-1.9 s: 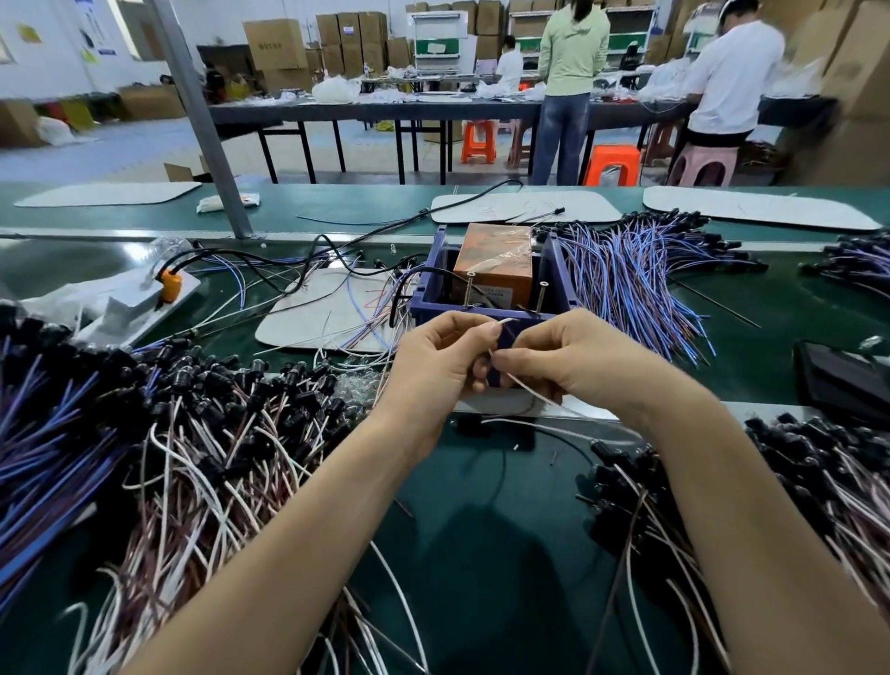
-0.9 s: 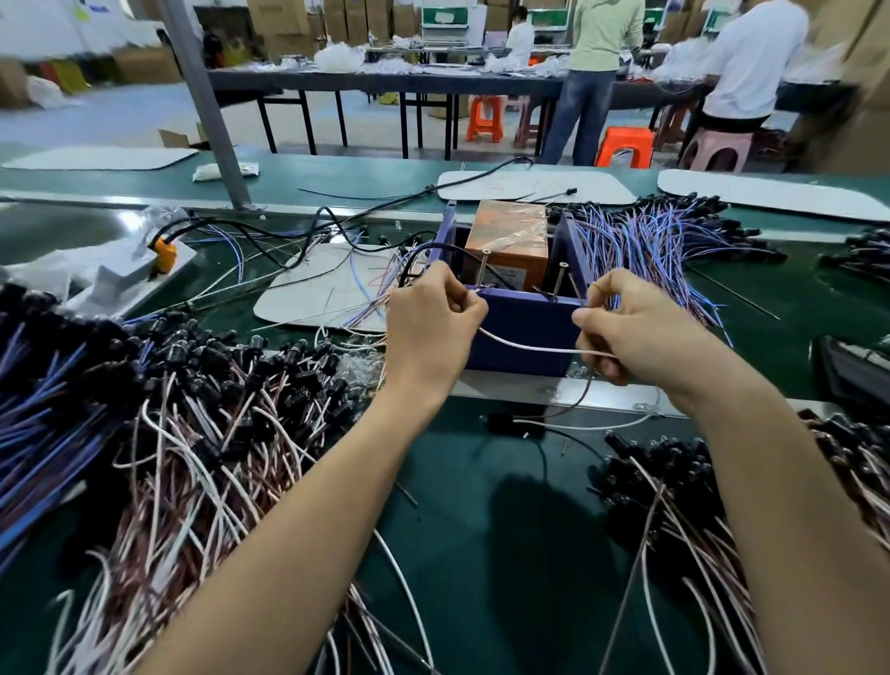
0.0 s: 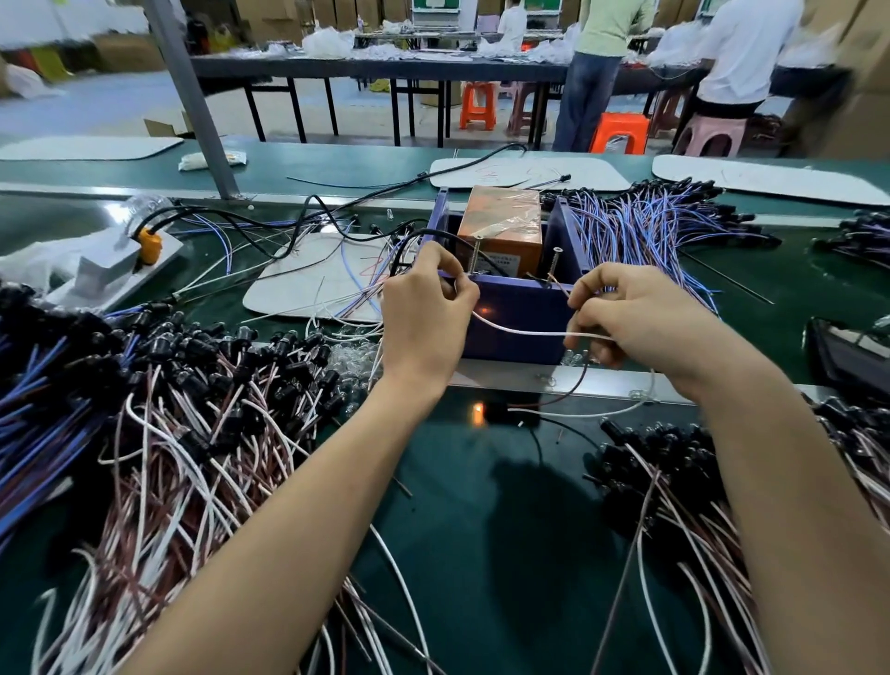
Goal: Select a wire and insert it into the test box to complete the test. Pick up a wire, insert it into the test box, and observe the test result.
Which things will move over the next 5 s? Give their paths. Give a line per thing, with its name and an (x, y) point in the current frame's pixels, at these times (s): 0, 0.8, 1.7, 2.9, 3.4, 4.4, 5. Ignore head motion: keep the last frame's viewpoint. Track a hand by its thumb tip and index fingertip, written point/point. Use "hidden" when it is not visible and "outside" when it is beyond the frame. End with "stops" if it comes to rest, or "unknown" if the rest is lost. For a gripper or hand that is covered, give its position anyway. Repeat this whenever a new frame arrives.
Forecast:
white and brown wire with black bulb socket: (567, 334) (568, 335) outside outside outside hidden hidden
white and brown wire with black bulb socket: hidden hidden hidden hidden hidden (645, 444) (571, 313)
left hand: (462, 276)/(462, 275) (460, 280)/(457, 277) outside (504, 540)/(542, 495) (236, 369)/(278, 341) (606, 419)/(662, 458) (357, 162)/(212, 148)
right hand: (587, 318)/(571, 308) (583, 321)/(569, 317) (804, 586)/(773, 609) (694, 489)/(687, 486) (623, 519)/(621, 526) (707, 510)/(676, 477) (806, 460)/(805, 438)

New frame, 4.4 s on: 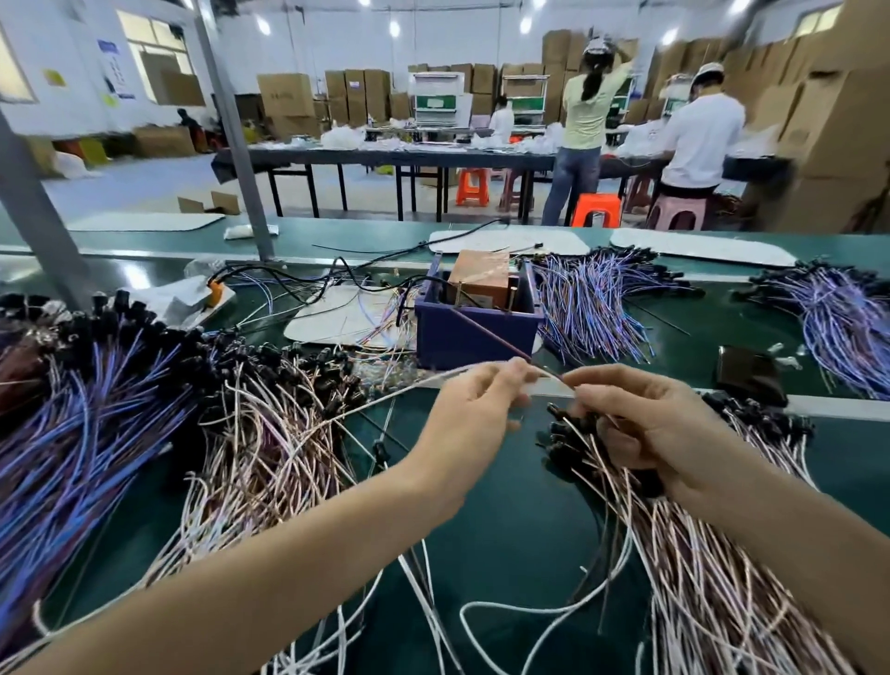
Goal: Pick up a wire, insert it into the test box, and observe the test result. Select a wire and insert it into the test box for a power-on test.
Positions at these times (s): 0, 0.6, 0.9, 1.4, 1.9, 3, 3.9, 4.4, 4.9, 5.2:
white and brown wire with black bulb socket: (540, 372) (509, 315) (484, 350) (490, 418) (508, 439) (509, 447) (510, 448) (501, 403) (589, 464) (542, 513)
left hand: (519, 360)/(548, 378) (389, 233)/(308, 225) (366, 258)/(379, 241) (427, 301)/(438, 310) (440, 310)/(443, 319) (441, 320)/(443, 331) (440, 322)/(444, 332) (463, 269)/(457, 287) (610, 569)/(627, 573) (601, 462)/(623, 414)
right hand: (571, 403)/(558, 390) (666, 411)/(659, 393) (671, 296)/(621, 312) (524, 302)/(515, 311) (528, 304)/(530, 314) (526, 303)/(528, 313) (524, 304)/(526, 314) (563, 239)/(564, 260) (683, 397)/(671, 452) (603, 383)/(594, 350)

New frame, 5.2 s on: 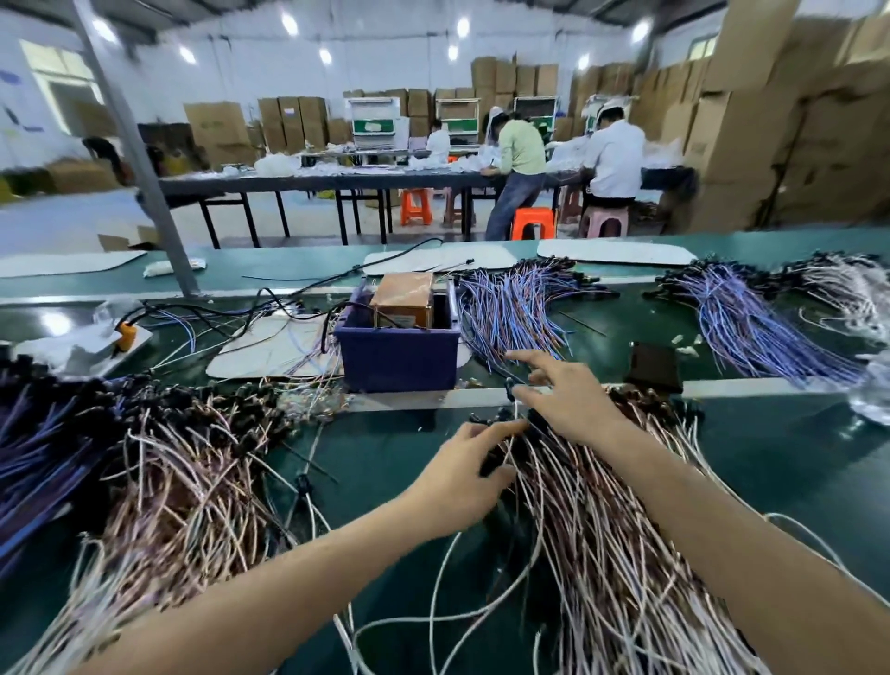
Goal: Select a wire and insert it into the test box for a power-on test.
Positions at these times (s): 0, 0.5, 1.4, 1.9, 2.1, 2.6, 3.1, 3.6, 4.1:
white and brown wire with black bulb socket: (466, 522) (531, 476) hidden hidden hidden hidden hidden hidden hidden
white and brown wire with black bulb socket: (323, 526) (323, 526) (353, 454) (418, 464) (422, 463) (450, 414) (433, 364) (424, 397) (422, 411)
left hand: (513, 465)/(530, 417) (535, 505)/(571, 473) (385, 372)/(393, 341) (405, 568)/(417, 560) (405, 612)/(411, 606) (344, 318)/(397, 330) (287, 280)/(319, 278) (364, 320)/(379, 332) (367, 326)/(380, 340)
right hand: (512, 389)/(504, 358) (508, 391)/(495, 359) (356, 418)/(315, 473) (411, 412)/(391, 407) (416, 403)/(400, 395) (428, 361)/(394, 336) (424, 349)/(410, 338) (453, 315)/(432, 324) (431, 343)/(416, 360)

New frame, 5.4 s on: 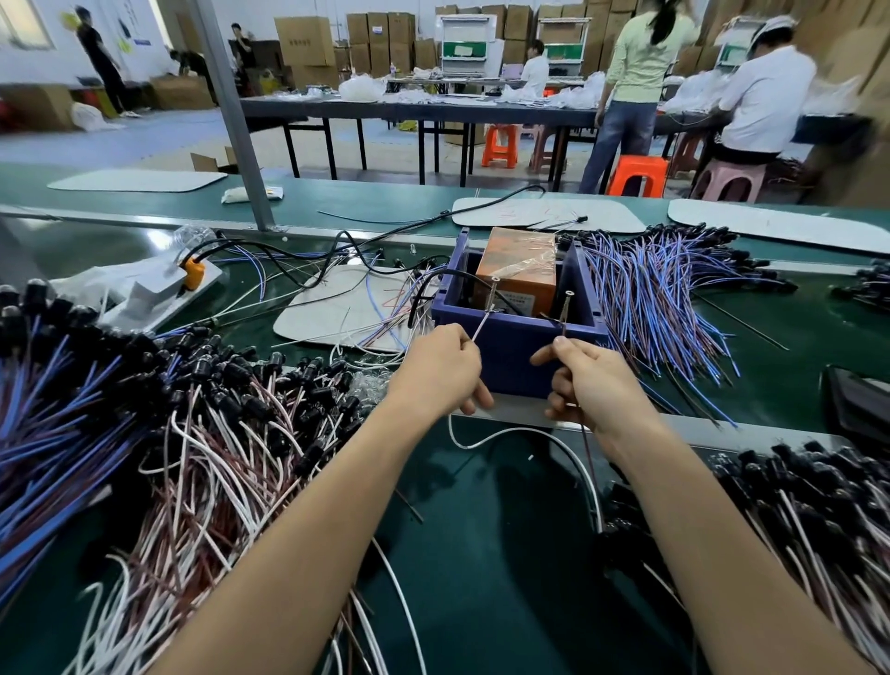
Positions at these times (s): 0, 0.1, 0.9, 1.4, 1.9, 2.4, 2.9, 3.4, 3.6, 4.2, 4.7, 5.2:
left hand: (465, 347)/(476, 360) (466, 347)/(477, 360) (470, 342)/(479, 359) (470, 339)/(481, 342) (478, 327)/(482, 349) (477, 322)/(485, 347) (481, 331)/(491, 340) (489, 332)/(491, 339) (492, 328)/(491, 338) (486, 328)/(483, 342) stops
right hand: (555, 338)/(529, 361) (555, 338)/(529, 361) (553, 339)/(527, 363) (554, 338)/(528, 362) (552, 337)/(526, 361) (554, 337)/(528, 360) (560, 336)/(540, 349) (561, 334)/(564, 337) (561, 334)/(562, 337) (558, 334)/(559, 341) (565, 329)/(564, 340) (554, 336)/(553, 349)

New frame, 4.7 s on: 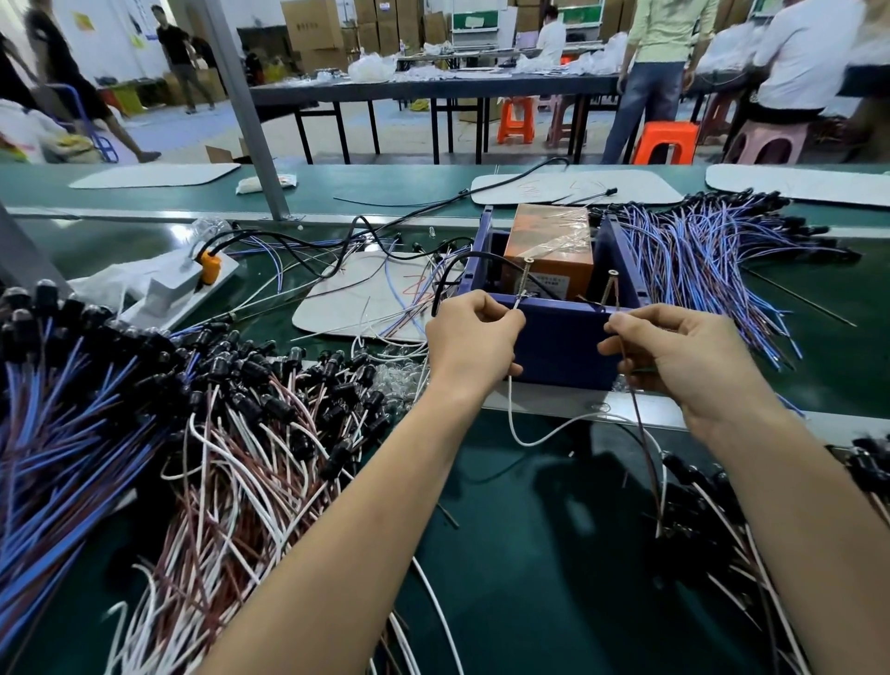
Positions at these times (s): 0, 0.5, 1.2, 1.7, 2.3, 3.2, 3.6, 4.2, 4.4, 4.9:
right hand: (609, 313)/(608, 326) (595, 321)/(595, 336) stops

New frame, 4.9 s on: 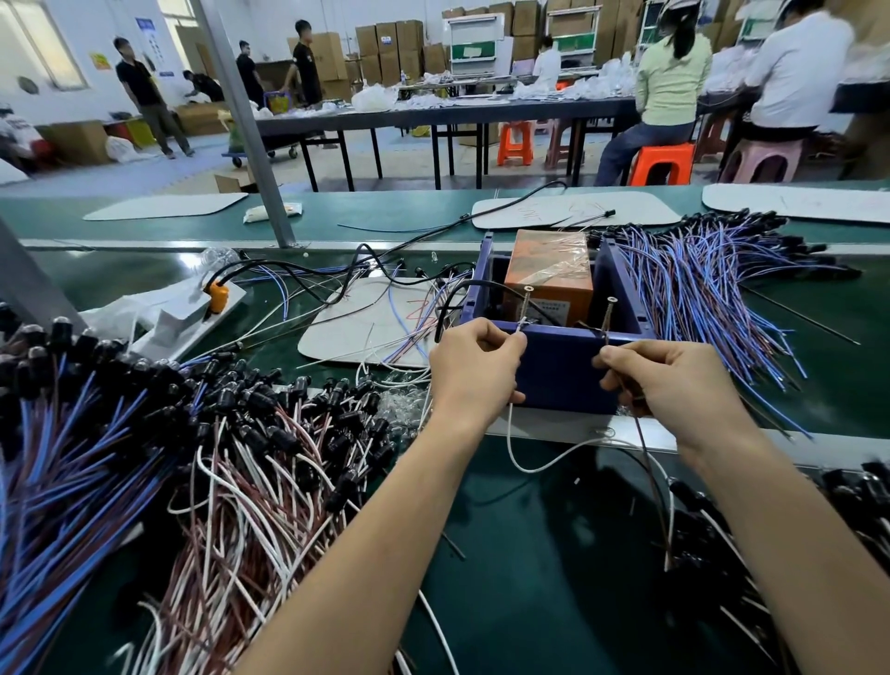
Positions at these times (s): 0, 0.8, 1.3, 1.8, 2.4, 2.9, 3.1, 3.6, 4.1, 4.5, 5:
white and brown wire with black bulb socket: (590, 443) (590, 442) (587, 441) (586, 443) (586, 443) (585, 442) (586, 442) (584, 441) (585, 442) (590, 445) outside
left hand: (518, 335)/(513, 356) (514, 337)/(511, 358) (518, 338)/(520, 352) (518, 338)/(520, 353) (522, 334)/(525, 349) (522, 334)/(527, 351) (518, 334)/(523, 351) (523, 324)/(525, 338) (524, 324)/(526, 340) (527, 335)/(529, 351) outside
right hand: (601, 347)/(593, 362) (602, 350)/(596, 366) (602, 350)/(596, 366) (600, 348)/(596, 364) (601, 348)/(594, 366) (601, 348)/(594, 365) (601, 347)/(594, 364) (600, 347)/(594, 363) (601, 344)/(595, 357) (598, 348)/(592, 362) outside/(830, 370)

